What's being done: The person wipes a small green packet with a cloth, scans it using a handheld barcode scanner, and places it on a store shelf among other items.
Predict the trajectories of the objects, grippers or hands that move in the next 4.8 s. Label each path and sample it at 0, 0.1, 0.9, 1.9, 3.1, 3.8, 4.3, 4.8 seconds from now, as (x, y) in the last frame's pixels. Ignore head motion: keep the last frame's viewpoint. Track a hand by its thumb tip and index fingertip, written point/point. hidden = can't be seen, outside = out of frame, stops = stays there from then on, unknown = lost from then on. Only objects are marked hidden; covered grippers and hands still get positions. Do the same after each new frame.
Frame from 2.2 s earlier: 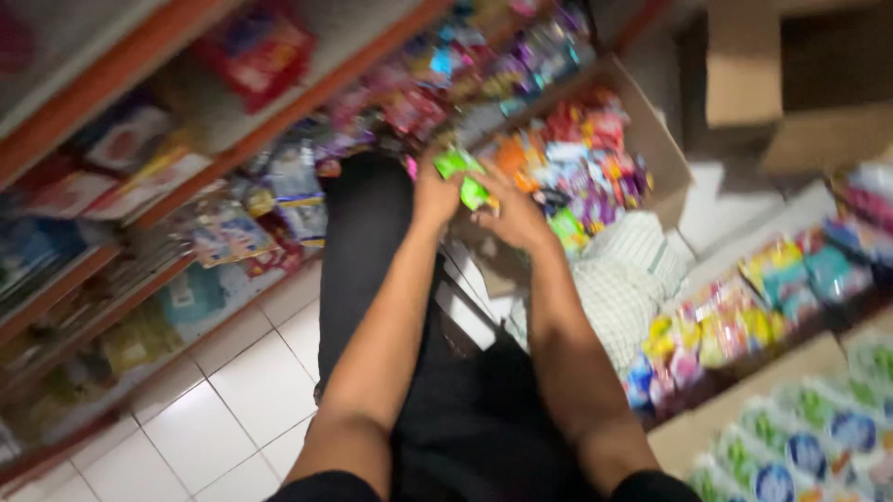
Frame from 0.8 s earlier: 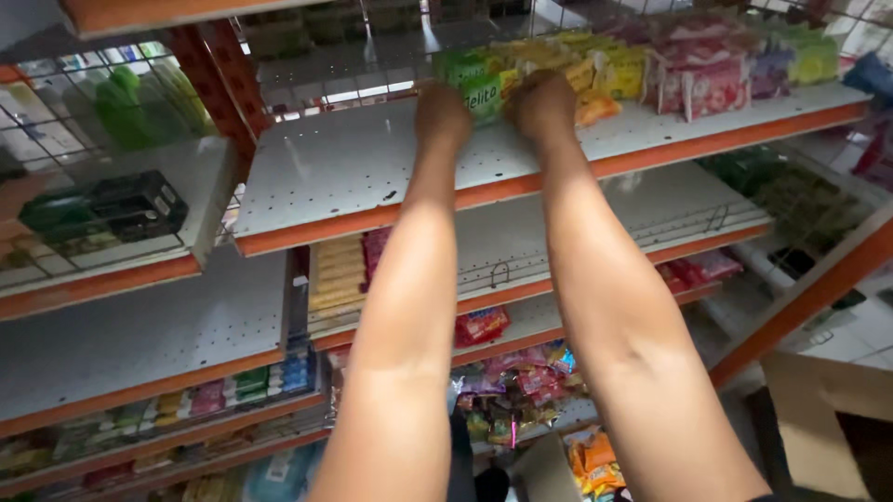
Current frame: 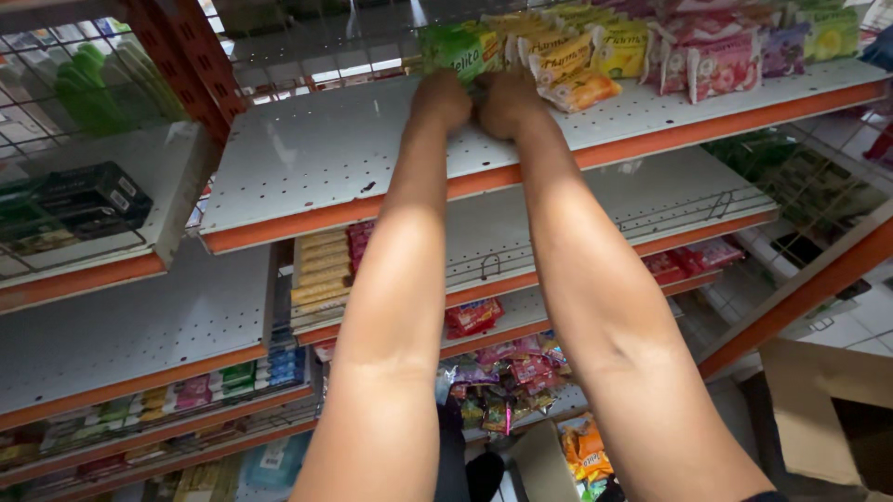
left hand: (456, 96)/(455, 90) (456, 99)/(457, 95) (636, 490)/(634, 489) outside outside outside outside outside
right hand: (478, 106)/(477, 82) (480, 105)/(482, 89) outside outside outside outside outside outside

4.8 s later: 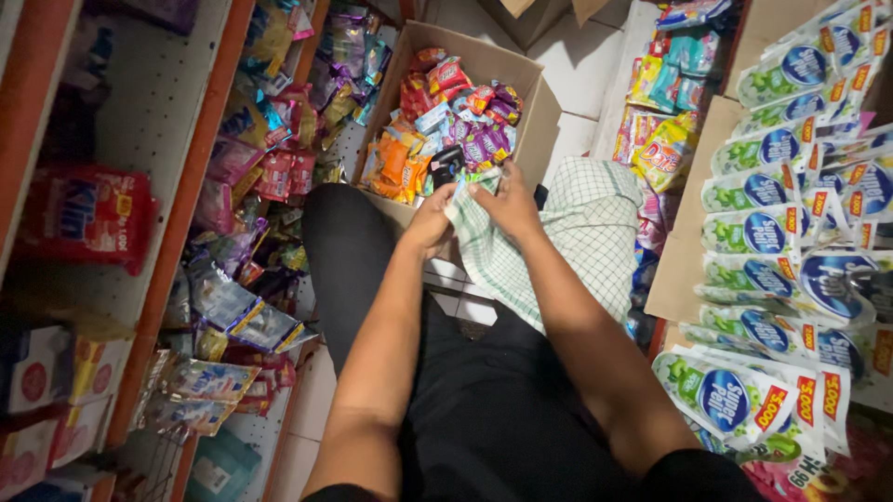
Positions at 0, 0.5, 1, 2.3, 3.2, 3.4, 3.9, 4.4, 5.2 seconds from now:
small green packet: (467, 184) (458, 189) (456, 191) (455, 201) (456, 182) (456, 178) (469, 188) (458, 178) (451, 177)
left hand: (467, 204)/(471, 188) (462, 199)/(466, 191) (456, 195)/(460, 192) (466, 214)/(468, 198) (460, 193)/(458, 180) (461, 198)/(459, 183) (477, 215)/(474, 202) (462, 195)/(459, 183) (443, 181)/(455, 181)
right hand: (475, 187)/(494, 167) (472, 193)/(470, 189) (476, 187)/(478, 191) (487, 181)/(486, 177) (516, 164)/(495, 160) (496, 176)/(485, 172) (489, 177)/(483, 175) (503, 173)/(493, 169) (490, 177)/(490, 171)

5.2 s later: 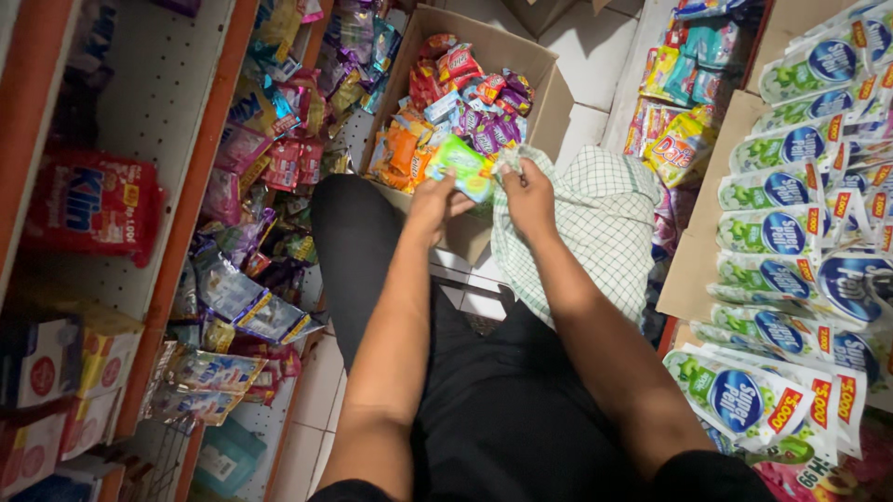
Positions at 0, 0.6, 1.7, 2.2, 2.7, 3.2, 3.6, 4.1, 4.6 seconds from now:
small green packet: (462, 167) (454, 161) (454, 159) (436, 160) (439, 173) (470, 181) (476, 210) (475, 198) (482, 206)
left hand: (453, 171)/(465, 172) (458, 174)/(467, 184) (446, 165)/(463, 163) (443, 166)/(446, 157) (447, 175)/(444, 157) (455, 175)/(456, 168) (473, 193)/(473, 186) (466, 185)/(468, 180) (488, 211)/(492, 200)
right hand: (502, 169)/(502, 163) (475, 183)/(477, 160) (453, 199)/(462, 166) (453, 204)/(456, 180) (475, 189)/(476, 172) (506, 164)/(497, 158) (489, 179)/(488, 170) (497, 171)/(494, 169) (502, 163)/(504, 168)

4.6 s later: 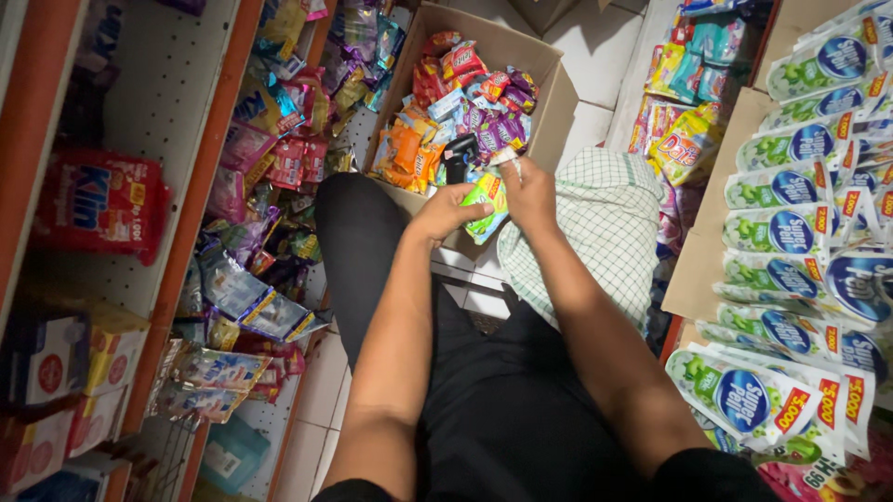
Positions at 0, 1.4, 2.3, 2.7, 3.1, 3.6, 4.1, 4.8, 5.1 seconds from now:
small green packet: (484, 206) (475, 198) (449, 177) (447, 176) (455, 192) (453, 191) (439, 184) (446, 165) (446, 167)
white checkered cloth: (583, 234) (582, 230) (577, 233) (576, 230) (578, 230) (579, 230) (579, 229) (569, 226) (569, 223)
left hand: (490, 211)/(495, 200) (485, 197)/(486, 179) (443, 164)/(451, 157) (455, 171)/(453, 157) (455, 172)/(456, 164) (453, 171)/(456, 169) (425, 161)/(432, 158) (431, 161)/(449, 156) (441, 161)/(459, 160)
right hand: (504, 163)/(506, 168) (499, 170)/(492, 173) (468, 204)/(465, 194) (468, 209)/(464, 201) (490, 179)/(486, 174) (473, 198)/(471, 191) (471, 211)/(469, 202) (461, 201)/(464, 180) (454, 209)/(455, 189)

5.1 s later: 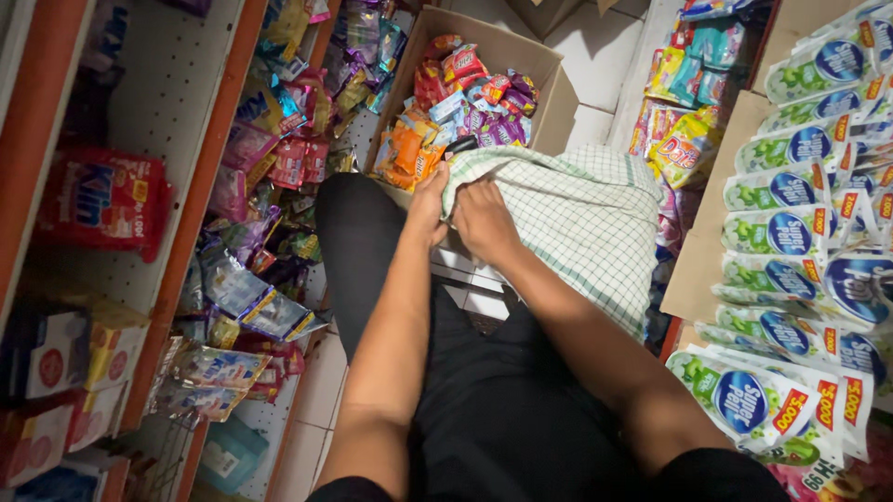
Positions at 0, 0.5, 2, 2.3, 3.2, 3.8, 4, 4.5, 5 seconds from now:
small green packet: (446, 170) (449, 179) (477, 190) (449, 174) (469, 201) (469, 207) (472, 214) (475, 221) (476, 209)
left hand: (441, 165)/(459, 163) (428, 160)/(442, 153) (458, 183)/(453, 184) (433, 168)/(450, 169) (473, 193)/(479, 182) (476, 201)/(484, 188) (480, 206)/(486, 196) (485, 213)/(489, 209) (481, 206)/(484, 199)
right hand: (454, 212)/(455, 192) (473, 199)/(471, 185) (506, 173)/(503, 162) (460, 214)/(451, 196) (488, 182)/(481, 173) (484, 186)/(480, 178) (491, 179)/(487, 180) (491, 177)/(490, 176) (503, 173)/(505, 170)

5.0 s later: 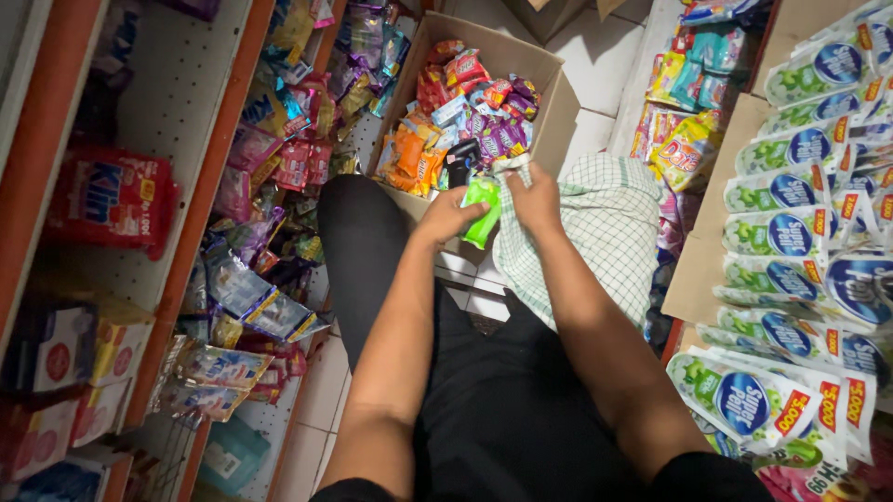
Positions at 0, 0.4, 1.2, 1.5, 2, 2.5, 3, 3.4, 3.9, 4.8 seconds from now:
small green packet: (481, 211) (469, 201) (477, 213) (480, 218) (465, 196) (463, 215) (456, 167) (455, 181) (450, 174) (426, 162)
white checkered cloth: (583, 234) (578, 235) (579, 233) (581, 233) (583, 232) (572, 229) (568, 231) (569, 231) (566, 226) (559, 226)
left hand: (487, 208)/(489, 200) (475, 193)/(477, 188) (485, 205)/(487, 201) (488, 213)/(491, 207) (466, 186)/(468, 179) (454, 176)/(467, 181) (442, 171)/(457, 173) (444, 172)/(460, 172) (440, 170)/(455, 168) (422, 161)/(438, 155)
right hand: (509, 175)/(511, 172) (505, 169)/(490, 171) (488, 187)/(488, 186) (488, 186)/(489, 185) (510, 165)/(512, 163) (459, 203)/(465, 172) (446, 222)/(450, 187) (457, 202)/(469, 166) (448, 208)/(460, 168) (443, 218)/(445, 186)

